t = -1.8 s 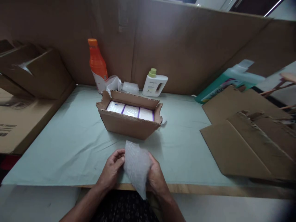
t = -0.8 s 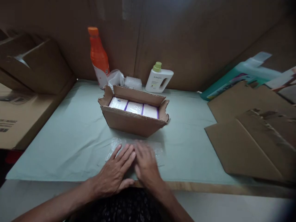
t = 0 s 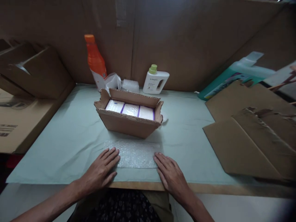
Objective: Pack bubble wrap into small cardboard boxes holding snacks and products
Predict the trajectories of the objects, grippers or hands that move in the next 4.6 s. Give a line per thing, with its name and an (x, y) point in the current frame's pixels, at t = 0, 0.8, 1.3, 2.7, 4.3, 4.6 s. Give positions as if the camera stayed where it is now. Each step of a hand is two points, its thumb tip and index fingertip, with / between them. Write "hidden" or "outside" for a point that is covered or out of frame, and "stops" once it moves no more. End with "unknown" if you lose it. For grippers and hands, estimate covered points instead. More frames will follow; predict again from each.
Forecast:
bubble wrap sheet: (135, 155) (132, 155) (132, 155) (145, 159) (138, 97) (136, 96)
cardboard box of white and purple packs: (129, 117) (129, 117) (130, 116) (135, 107) stops
left hand: (114, 168)/(123, 156) (112, 160)/(116, 144) (110, 133)/(105, 118) (121, 154)/(122, 152) (115, 98)/(113, 99) (99, 90)/(100, 88)
right hand: (157, 166)/(148, 156) (147, 158)/(144, 146) (150, 142)/(153, 131) (166, 156)/(165, 153) (157, 93)/(155, 93) (167, 89)/(162, 91)

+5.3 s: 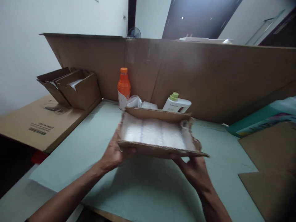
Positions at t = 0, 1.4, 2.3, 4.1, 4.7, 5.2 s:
bubble wrap sheet: (156, 133) (99, 103) hidden hidden hidden hidden
cardboard box of white and purple packs: (157, 136) (101, 107) (98, 100) stops
cardboard box of red snack bags: (273, 197) (273, 197) (273, 197) (157, 169) (143, 143) (148, 142)
bubble wrap sheet: (179, 142) (179, 142) (179, 142) (179, 142) (182, 142) (194, 195)
bubble wrap sheet: hidden (184, 140) (184, 140) (184, 140) (186, 142) (224, 197)
left hand: (136, 145)/(127, 124) (104, 123)/(82, 114) unknown
right hand: (169, 148)/(180, 127) (116, 129)/(115, 121) (117, 136)/(114, 134) (186, 209)/(185, 197) (188, 150)/(186, 141) (237, 214)/(232, 211)

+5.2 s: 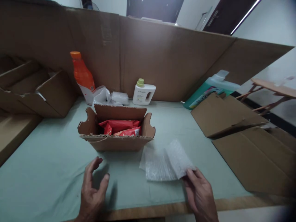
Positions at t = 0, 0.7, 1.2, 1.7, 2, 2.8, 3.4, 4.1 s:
bubble wrap sheet: (160, 165) (118, 185) (112, 177) (117, 175) (116, 175) (104, 190) (104, 190) (127, 190)
bubble wrap sheet: (179, 158) (146, 175) (138, 175) (173, 169) (173, 169) (182, 210) outside (212, 201)
left hand: (104, 172)/(97, 157) (109, 177)/(110, 168) (98, 175)/(101, 160) (95, 173)/(96, 158) (99, 195)/(106, 179) outside/(145, 185) outside (121, 188)/(116, 183)
right hand: (187, 167)/(185, 165) (160, 203)/(151, 198) (142, 205)/(139, 189) (157, 190)/(154, 177) (131, 185)/(123, 175) (204, 217)/(196, 209) (148, 171)/(149, 166) (211, 204)/(218, 191)

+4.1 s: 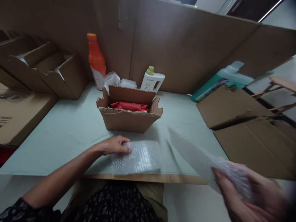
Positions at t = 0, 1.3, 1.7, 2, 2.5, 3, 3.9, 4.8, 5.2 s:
cardboard box of red snack bags: (129, 112) (129, 112) (129, 112) (129, 112) (129, 112) (137, 117) (134, 108) stops
bubble wrap sheet: (136, 157) (130, 152) (130, 154) (133, 152) (131, 152) (131, 152) (130, 151) (130, 153) (128, 152)
left hand: (132, 155)/(126, 152) (116, 150)/(117, 142) (110, 149)/(117, 140) (115, 146)/(119, 135) (105, 136)/(101, 120) unknown
right hand: (208, 167)/(215, 158) (152, 143)/(152, 147) (149, 144)/(152, 149) (149, 149)/(153, 140) (156, 142)/(157, 132) (150, 129)/(149, 129) (148, 144)/(151, 142) (146, 170)/(138, 164) (138, 171)/(130, 166)

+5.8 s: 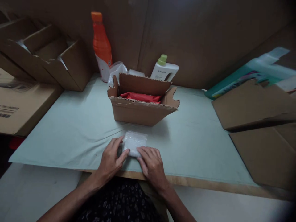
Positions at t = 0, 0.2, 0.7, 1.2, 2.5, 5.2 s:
cardboard box of red snack bags: (141, 103) (141, 103) (141, 103) (142, 110) (142, 103) outside
bubble wrap sheet: (135, 144) (132, 154) (149, 151) (138, 94) (126, 102) hidden
left hand: (127, 149)/(125, 138) (129, 154)/(126, 141) (134, 144)/(131, 125) (118, 117)/(124, 113) (119, 112)/(110, 95) outside
right hand: (139, 157)/(136, 150) (138, 157)/(136, 150) (159, 156)/(156, 147) (142, 87)/(138, 89) (161, 93)/(156, 88) (96, 110)/(97, 102)

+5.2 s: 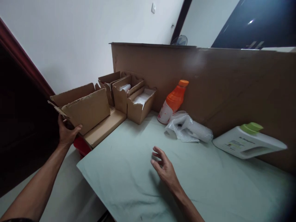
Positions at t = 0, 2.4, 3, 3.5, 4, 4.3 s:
cardboard box of red snack bags: (83, 110) (89, 100) (106, 105) stops
left hand: (84, 123)/(65, 112) (88, 114)/(69, 103) (122, 172)/(123, 150) outside outside outside/(166, 195)
right hand: (152, 158)/(152, 147) (149, 176)/(146, 170) outside unknown

